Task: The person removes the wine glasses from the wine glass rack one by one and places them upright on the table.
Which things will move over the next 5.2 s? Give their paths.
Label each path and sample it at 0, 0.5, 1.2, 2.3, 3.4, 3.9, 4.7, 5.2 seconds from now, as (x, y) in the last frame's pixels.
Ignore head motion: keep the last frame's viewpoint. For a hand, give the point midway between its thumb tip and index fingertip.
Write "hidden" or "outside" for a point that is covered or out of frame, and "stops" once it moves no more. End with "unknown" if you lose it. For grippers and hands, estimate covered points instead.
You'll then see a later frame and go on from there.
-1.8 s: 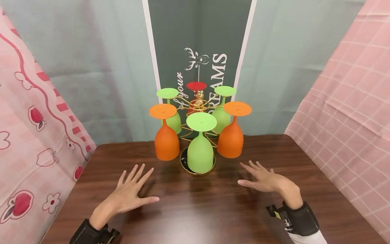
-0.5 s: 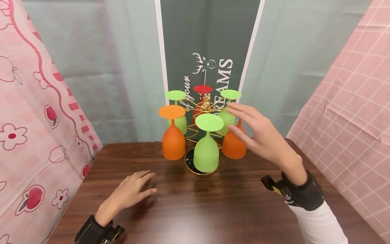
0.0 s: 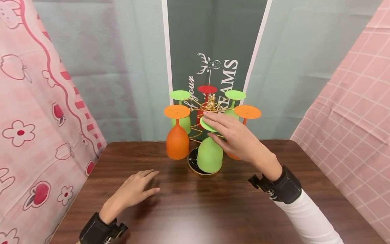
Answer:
green plastic wine glass: (210, 149) (210, 152) (210, 147) (210, 149) (221, 168) (218, 179) (214, 172) (206, 178)
right hand: (209, 129) (208, 128) (206, 120) (200, 124) (250, 142) (246, 158) (227, 173) (215, 181)

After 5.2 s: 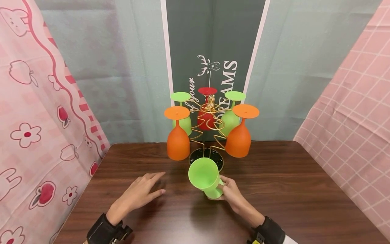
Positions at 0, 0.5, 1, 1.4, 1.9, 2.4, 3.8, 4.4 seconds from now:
green plastic wine glass: (207, 179) (199, 183) (192, 184) (186, 189) (183, 191) (168, 175) (139, 163) (135, 162)
left hand: (167, 184) (175, 184) (183, 186) (185, 187) (186, 189) (170, 172) (138, 159) (134, 158)
right hand: (216, 182) (207, 188) (198, 192) (194, 196) (193, 199) (198, 196) (216, 187) (219, 185)

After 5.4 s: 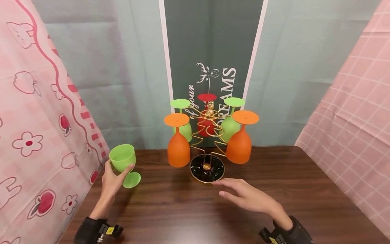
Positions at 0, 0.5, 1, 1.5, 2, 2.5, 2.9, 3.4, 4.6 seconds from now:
right hand: (220, 190) (227, 170) (238, 116) (241, 116) (239, 118) (239, 119) (239, 121) (244, 121) (239, 116)

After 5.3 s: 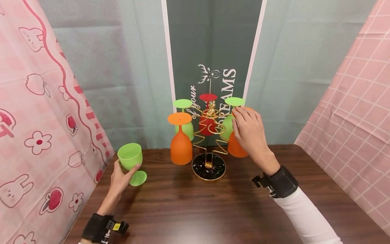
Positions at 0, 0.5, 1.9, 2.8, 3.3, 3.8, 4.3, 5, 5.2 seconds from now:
orange plastic wine glass: (239, 138) (239, 139) (237, 142) (237, 142) (237, 142) (235, 144) (235, 144) (239, 150) (239, 152)
right hand: (237, 114) (236, 113) (233, 115) (232, 116) (229, 119) (237, 123) (246, 122) (270, 130) (273, 135)

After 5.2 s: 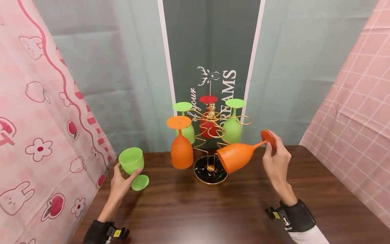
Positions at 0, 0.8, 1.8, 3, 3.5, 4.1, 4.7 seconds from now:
orange plastic wine glass: (241, 155) (233, 157) (199, 198) (187, 199) (167, 183) (141, 172) (131, 177)
left hand: (131, 166) (131, 159) (193, 198) (189, 196) (168, 180) (142, 165) (130, 167)
right hand: (275, 137) (252, 156) (210, 195) (203, 205) (204, 205) (208, 199) (212, 194)

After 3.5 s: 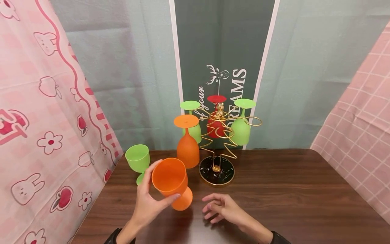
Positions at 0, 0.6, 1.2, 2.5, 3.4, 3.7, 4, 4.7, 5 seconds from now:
orange plastic wine glass: (172, 182) (147, 170) (137, 174) (131, 172) (126, 172) stops
left hand: (173, 179) (148, 163) (136, 164) (128, 166) (120, 161) (132, 158) (166, 171) (178, 196) (177, 202)
right hand: (209, 206) (213, 201) (217, 195) (217, 195) (218, 196) (218, 196) (218, 195) (204, 169) (198, 135)

